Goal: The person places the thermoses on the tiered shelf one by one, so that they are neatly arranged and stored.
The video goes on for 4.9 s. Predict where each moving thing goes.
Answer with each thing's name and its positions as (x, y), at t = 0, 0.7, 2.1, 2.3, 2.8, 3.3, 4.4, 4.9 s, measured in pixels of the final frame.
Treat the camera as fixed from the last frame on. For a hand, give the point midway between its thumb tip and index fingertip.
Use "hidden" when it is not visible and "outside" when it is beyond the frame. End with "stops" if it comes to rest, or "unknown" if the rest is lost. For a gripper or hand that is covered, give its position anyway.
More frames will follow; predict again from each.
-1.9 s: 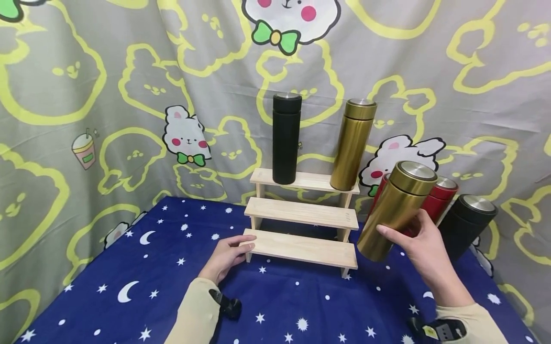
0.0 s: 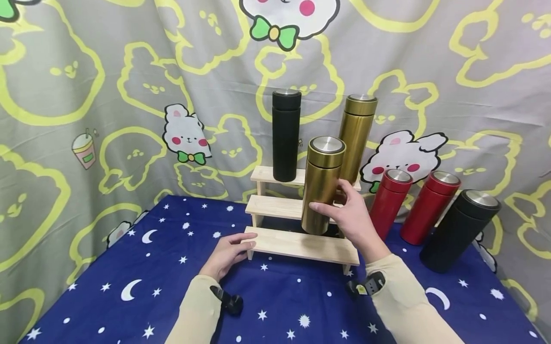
gold thermos: (321, 186) (301, 183) (281, 173) stops
right hand: (320, 193) (300, 186) (280, 176) (280, 175) (280, 176) (282, 177) (331, 189) (359, 200)

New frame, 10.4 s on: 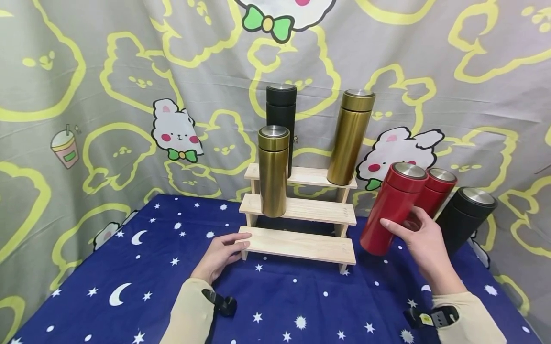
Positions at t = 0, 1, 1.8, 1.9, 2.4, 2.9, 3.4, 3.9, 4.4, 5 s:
red thermos: (393, 208) (387, 195) (363, 186) (360, 183) (354, 178) stops
right hand: (398, 210) (391, 197) (367, 186) (364, 184) (357, 179) (355, 177) (357, 179) (369, 182) (384, 193) (409, 208)

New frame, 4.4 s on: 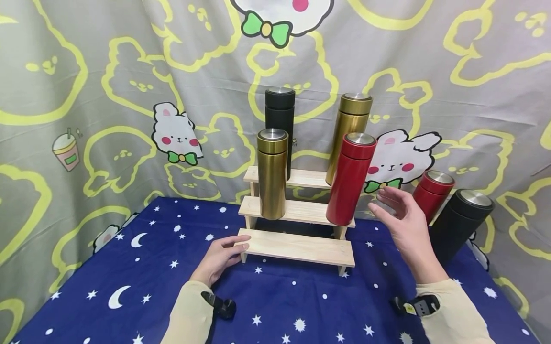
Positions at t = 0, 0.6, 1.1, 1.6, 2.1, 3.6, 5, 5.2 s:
black thermos: (456, 225) (456, 225) (456, 225) (456, 225) (456, 225) (451, 230) (449, 234) (447, 232)
right hand: (382, 195) (407, 210) (421, 218) (446, 233) (476, 244) (446, 235) stops

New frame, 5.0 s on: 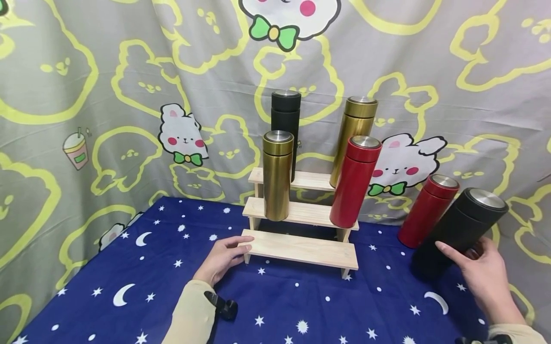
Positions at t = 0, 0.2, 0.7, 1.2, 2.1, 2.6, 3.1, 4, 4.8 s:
black thermos: (457, 234) (454, 232) (440, 228) (422, 230) (385, 234) (357, 234) (334, 229) (297, 220) (278, 217)
right hand: (452, 240) (448, 238) (435, 233) (417, 234) (380, 239) (354, 238) (332, 235) (296, 227) (278, 224)

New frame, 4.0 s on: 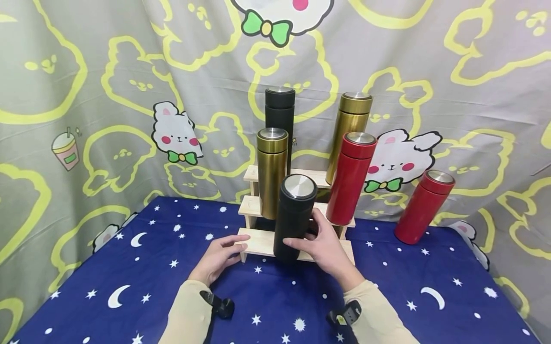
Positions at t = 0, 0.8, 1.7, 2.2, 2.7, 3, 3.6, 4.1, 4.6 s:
black thermos: (293, 219) (274, 216) (267, 213) stops
right hand: (292, 225) (273, 222) (268, 217) (275, 220) (298, 221) (311, 224) (340, 229) (377, 223) (400, 228)

